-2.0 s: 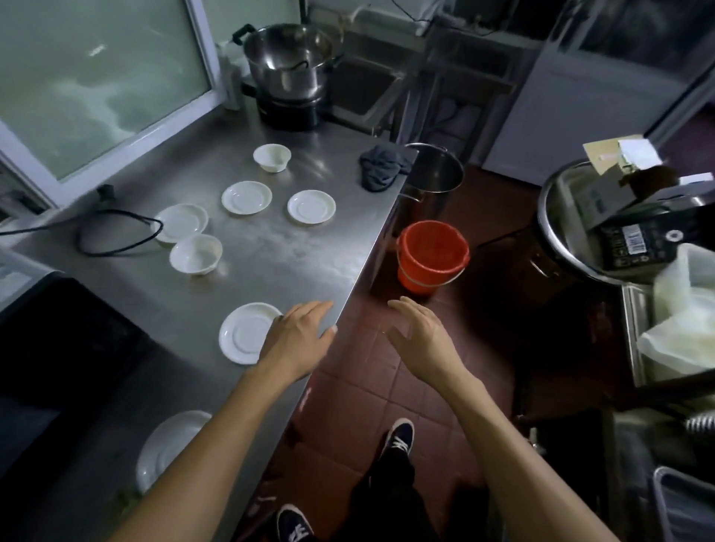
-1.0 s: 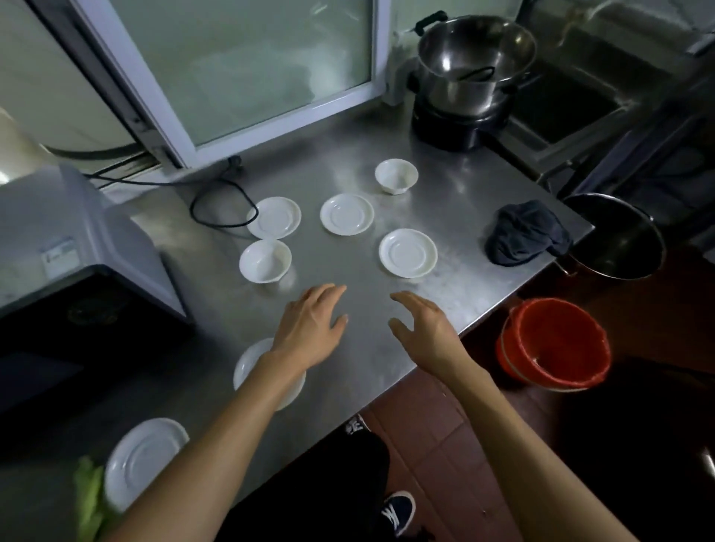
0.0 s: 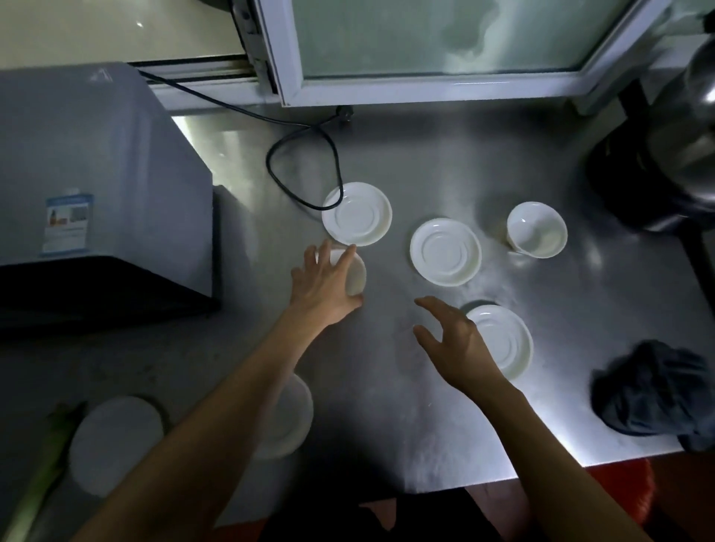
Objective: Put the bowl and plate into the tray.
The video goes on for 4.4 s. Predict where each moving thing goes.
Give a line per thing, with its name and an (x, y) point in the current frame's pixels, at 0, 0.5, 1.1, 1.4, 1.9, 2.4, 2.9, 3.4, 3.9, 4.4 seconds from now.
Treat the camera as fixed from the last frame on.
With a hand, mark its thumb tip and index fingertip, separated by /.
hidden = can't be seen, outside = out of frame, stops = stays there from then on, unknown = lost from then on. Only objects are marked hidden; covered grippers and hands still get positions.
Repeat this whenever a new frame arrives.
small white bowl: (340, 274) (444, 257) (472, 249) (445, 264) (333, 365) outside outside outside outside outside
small white bowl: (535, 230) (535, 230) (525, 228) (510, 241) (406, 322) (201, 514) outside outside outside outside
left hand: (364, 299)/(351, 247) (474, 284)/(456, 230) (504, 272)/(485, 220) (482, 288)/(457, 234) (377, 383)/(332, 331) outside outside outside outside outside
right hand: (415, 328)/(417, 301) (513, 263)/(516, 234) (501, 240)/(520, 203) (486, 257)/(501, 215) (383, 360)/(384, 300) outside/(155, 494) outside outside outside outside

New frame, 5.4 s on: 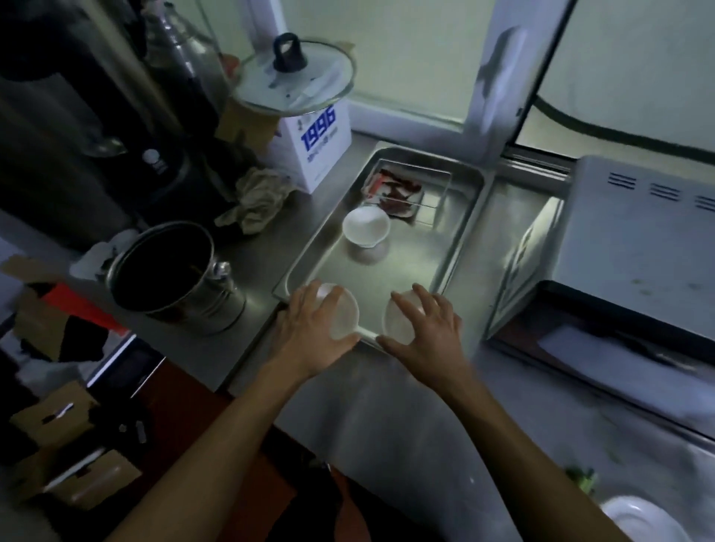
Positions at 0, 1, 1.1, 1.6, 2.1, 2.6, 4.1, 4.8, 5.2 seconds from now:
small white bowl: (332, 311) (367, 213) (369, 215) (366, 224) hidden hidden hidden hidden hidden
small white bowl: (410, 317) (411, 260) (413, 256) (406, 245) (359, 215) (357, 221) (361, 234) stops
left hand: (359, 335)/(340, 287) (384, 232)/(378, 200) (385, 234)/(380, 203) (383, 243)/(376, 210) (335, 200)/(342, 200) (322, 208)/(331, 208) (469, 427)/(488, 401) outside outside
right hand: (380, 338)/(395, 293) (380, 265)/(412, 236) (382, 262)/(413, 233) (379, 250)/(408, 223) (345, 224)/(365, 196) (335, 236)/(349, 207) (511, 493)/(539, 468) outside outside

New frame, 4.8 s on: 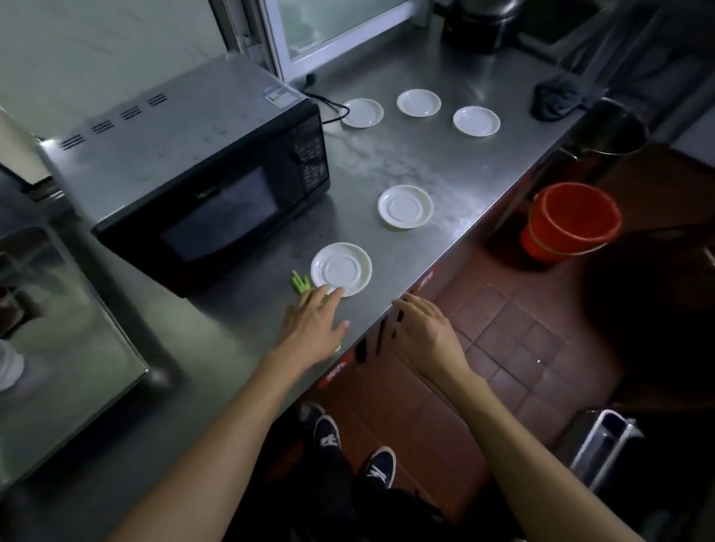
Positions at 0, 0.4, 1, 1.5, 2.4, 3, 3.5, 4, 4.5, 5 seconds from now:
small white plate: (341, 269) (341, 269) (346, 269) (353, 252) (352, 247) (308, 336) (237, 502) (174, 538) (93, 484) (54, 407)
small white plate: (406, 207) (406, 207) (406, 207) (406, 207) (391, 210) (354, 273) (284, 377) (193, 406) (131, 374) (128, 339)
left hand: (346, 321)/(339, 286) (360, 298)/(349, 258) (361, 290)/(356, 241) (381, 265)/(361, 223) (387, 245)/(350, 214) (352, 334)/(298, 305) (298, 478)/(209, 479) (229, 508)/(131, 521) (144, 466)/(55, 456) (88, 399)/(15, 380)
right hand: (403, 328)/(395, 304) (396, 306)/(388, 283) (388, 269)/(384, 250) (397, 224)/(394, 191) (388, 232)/(369, 197) (365, 311)/(324, 269) (300, 428)/(238, 379) (209, 457)/(148, 412) (136, 418)/(91, 373) (120, 382)/(96, 331)

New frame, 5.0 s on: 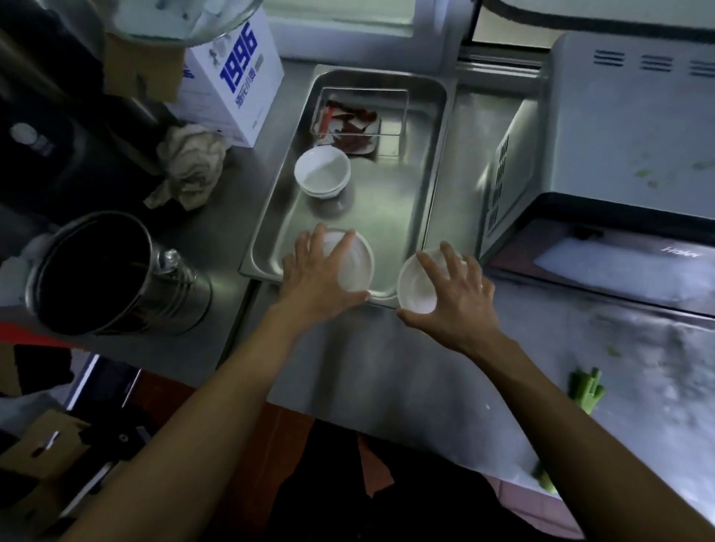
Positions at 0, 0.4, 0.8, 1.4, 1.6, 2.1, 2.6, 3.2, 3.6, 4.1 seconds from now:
small white plate: (341, 264) (356, 239) (357, 243) hidden hidden hidden hidden hidden hidden hidden
small white plate: (432, 284) (430, 275) (422, 268) (348, 238) (347, 246) (359, 243) (368, 241) stops
left hand: (369, 296)/(349, 230) (373, 270)/(371, 215) (371, 271)/(370, 223) (298, 237)/(301, 224) (292, 239)/(296, 225) (295, 244)/(301, 228) (300, 251)/(306, 232) (395, 391)/(407, 351) outside/(596, 533) outside
right hand: (400, 316)/(423, 254) (388, 291)/(429, 243) (379, 281)/(422, 234) (316, 256)/(341, 209) (314, 262)/(336, 217) (326, 260)/(349, 215) (331, 255)/(355, 226) (450, 423)/(498, 389) outside outside

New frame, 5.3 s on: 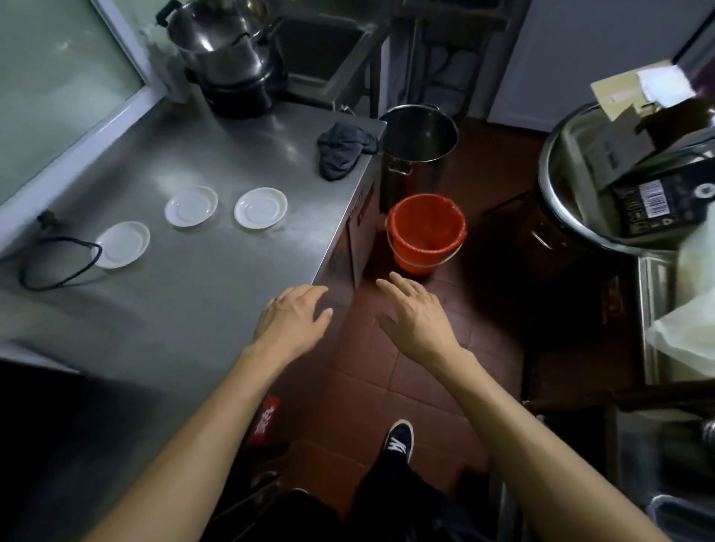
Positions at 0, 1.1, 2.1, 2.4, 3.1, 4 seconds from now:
small white plate: (260, 208) (260, 208) (254, 202) (250, 186) (245, 181) (192, 221)
small white plate: (191, 207) (191, 207) (191, 207) (191, 207) (198, 209) (164, 287)
left hand: (328, 308)/(323, 287) (239, 237)/(232, 230) (210, 209)/(199, 210) (206, 203)/(185, 195) (226, 202)/(188, 194) (198, 267)/(137, 269)
right hand: (381, 314)/(382, 279) (271, 230)/(266, 211) (255, 224)/(232, 204) (246, 209)/(229, 182) (244, 204)/(223, 179) (203, 252)/(164, 227)

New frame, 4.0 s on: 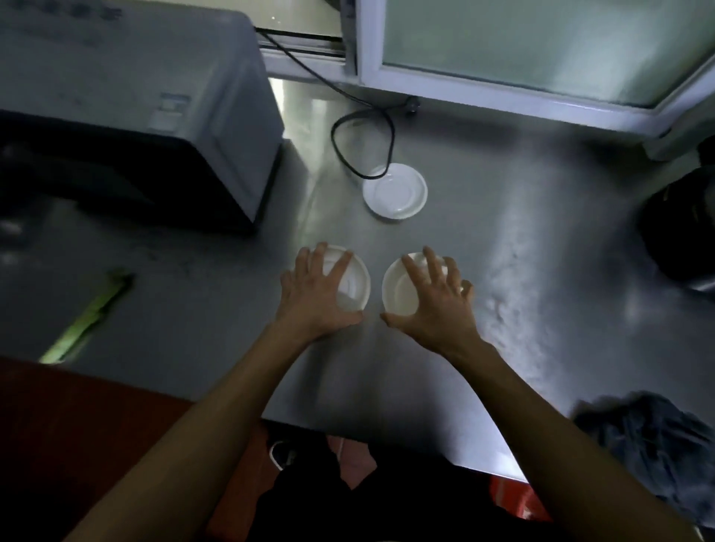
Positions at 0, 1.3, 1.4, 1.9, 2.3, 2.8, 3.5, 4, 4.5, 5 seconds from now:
small white plate: (421, 289) outside outside outside outside outside outside outside outside outside
small white plate: (334, 282) outside outside outside outside outside outside outside outside outside
left hand: (363, 314)/(346, 249) outside outside outside outside outside outside outside outside outside
right hand: (382, 317)/(407, 256) outside outside outside outside outside outside outside outside outside

